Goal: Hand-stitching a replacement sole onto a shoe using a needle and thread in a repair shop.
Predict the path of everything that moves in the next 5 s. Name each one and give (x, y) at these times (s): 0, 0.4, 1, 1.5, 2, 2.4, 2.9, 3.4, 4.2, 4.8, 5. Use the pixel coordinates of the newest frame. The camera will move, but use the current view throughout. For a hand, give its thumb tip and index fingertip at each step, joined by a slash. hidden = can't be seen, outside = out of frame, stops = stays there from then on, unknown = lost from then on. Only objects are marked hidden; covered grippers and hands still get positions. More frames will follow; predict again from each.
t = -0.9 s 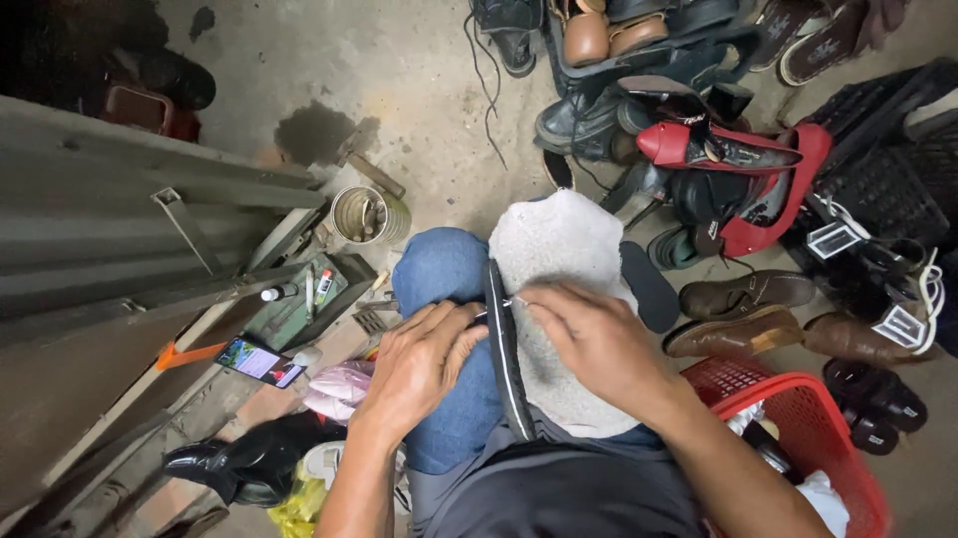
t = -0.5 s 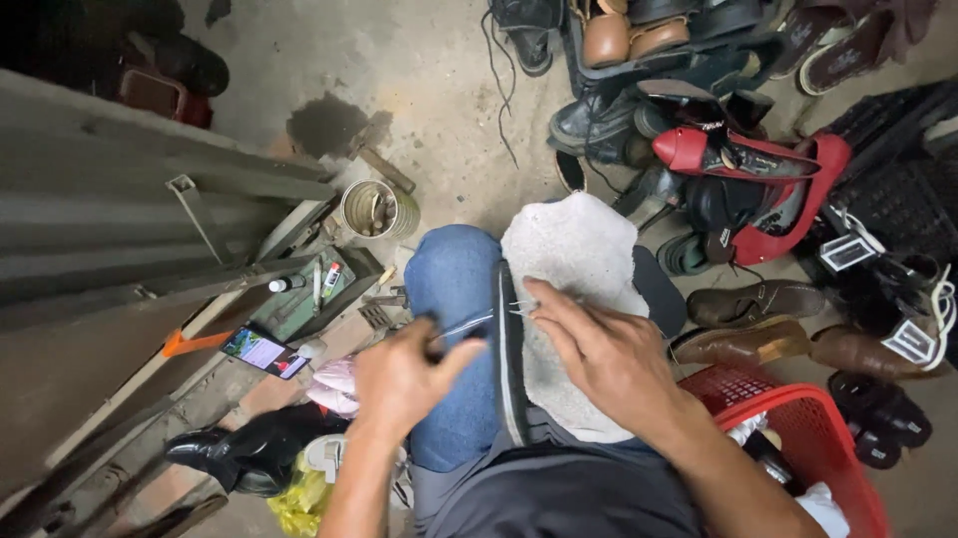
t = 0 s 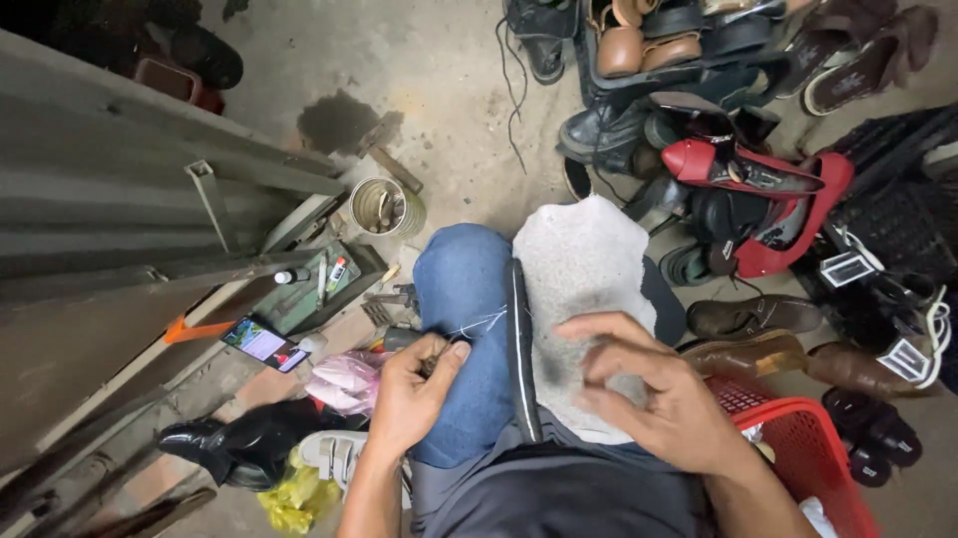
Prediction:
black shoe sole with white stitching: (522, 351) (531, 351) (557, 339) (560, 340) (525, 351) (544, 344) (574, 335) (586, 322) (552, 339) (528, 348) (528, 348)
stitching awl needle: (443, 348) (482, 332) (492, 326) (437, 397) (301, 428) (494, 348) (521, 343) (519, 329) (482, 338) (476, 320) (480, 324)
white thread: (485, 321) (507, 308) (522, 302) (498, 339) (470, 339) (499, 327) (472, 311) (463, 314) (476, 291) (497, 301) (501, 312)
left hand: (462, 352)/(452, 376) (502, 332)/(500, 315) (509, 321)/(510, 308) (458, 407)/(456, 401) (316, 425)/(308, 423) (508, 350)/(507, 311) (540, 338)/(542, 309) (530, 350)/(541, 317) (491, 340)/(517, 314) (489, 327)/(475, 309) (490, 326)/(493, 321)
right hand: (586, 400)/(596, 404) (508, 439)/(540, 322) (565, 401)/(575, 353) (553, 410)/(567, 349) (694, 359)/(682, 385) (548, 448)/(575, 328) (582, 393)/(588, 331) (613, 366)/(608, 353) (552, 391)/(562, 321) (585, 321)/(595, 282) (572, 340)/(566, 339)

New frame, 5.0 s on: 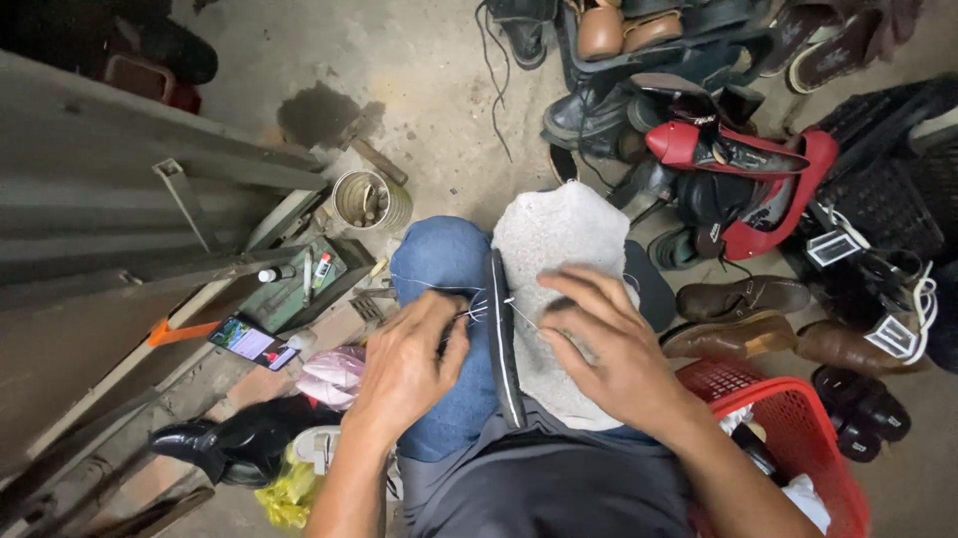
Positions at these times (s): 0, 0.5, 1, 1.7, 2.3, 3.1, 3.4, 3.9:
black shoe sole with white stitching: (504, 339) (504, 339) (504, 339) (532, 342) (553, 323) stops
stitching awl needle: (457, 318) (472, 320) (387, 356) (445, 361) (425, 328) (493, 331) (486, 335) (453, 360)
white thread: (476, 305) (482, 308) (457, 326) (478, 320) (477, 304) (422, 317) (426, 315) (443, 307)
left hand: (467, 320)/(469, 315) (487, 334)/(482, 318) (438, 366)/(384, 353) (474, 363)/(468, 373) (442, 330)/(441, 315) (510, 330)/(516, 312) (502, 327)/(502, 330) (476, 374)/(475, 368)
right hand: (549, 329)/(544, 328) (533, 313)/(520, 303) (553, 349)/(538, 328) (520, 407)/(535, 320) (574, 374)/(571, 302) (577, 364)/(570, 323) (565, 365)/(558, 323) (561, 364)/(558, 318)

